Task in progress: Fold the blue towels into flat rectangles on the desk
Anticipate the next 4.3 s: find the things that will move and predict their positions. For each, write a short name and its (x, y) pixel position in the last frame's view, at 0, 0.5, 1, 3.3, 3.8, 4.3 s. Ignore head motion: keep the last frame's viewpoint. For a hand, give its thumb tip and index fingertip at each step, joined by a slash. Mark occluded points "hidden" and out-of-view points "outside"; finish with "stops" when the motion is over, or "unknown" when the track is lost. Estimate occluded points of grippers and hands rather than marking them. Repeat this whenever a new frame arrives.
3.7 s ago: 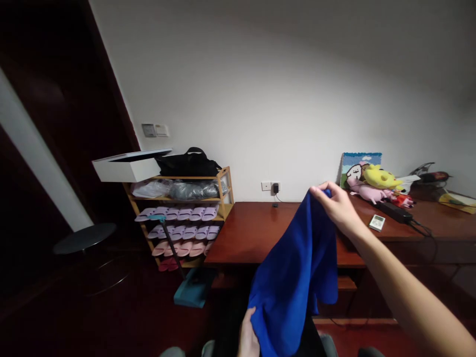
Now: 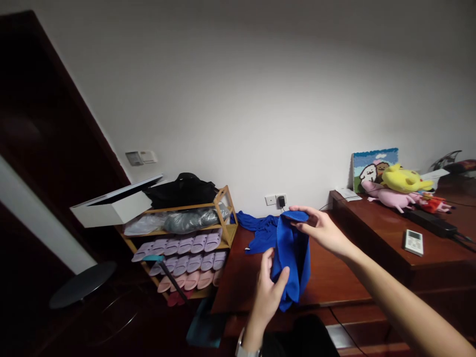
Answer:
blue towel: (292, 258) (296, 262) (285, 279) (292, 239) (291, 271) (293, 278)
left hand: (284, 265)/(274, 248) (273, 264)/(279, 261) (287, 277)/(284, 269) (187, 231)/(189, 230) (229, 291)/(223, 299) (219, 300)/(220, 299)
right hand: (294, 223)/(289, 209) (296, 207)/(292, 202) (287, 300)/(291, 278) (382, 228)/(378, 221) (366, 284)/(365, 283) (368, 294)/(363, 289)

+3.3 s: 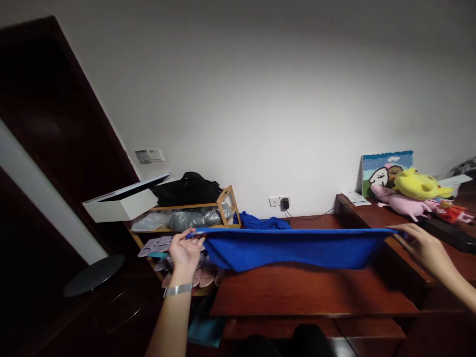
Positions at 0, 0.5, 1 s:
blue towel: (294, 247) (293, 278) (295, 285)
left hand: (187, 233)/(189, 232) (228, 295)/(223, 302) (218, 302)/(220, 302)
right hand: (394, 240)/(389, 231) (374, 298)/(373, 297) (375, 308)/(370, 303)

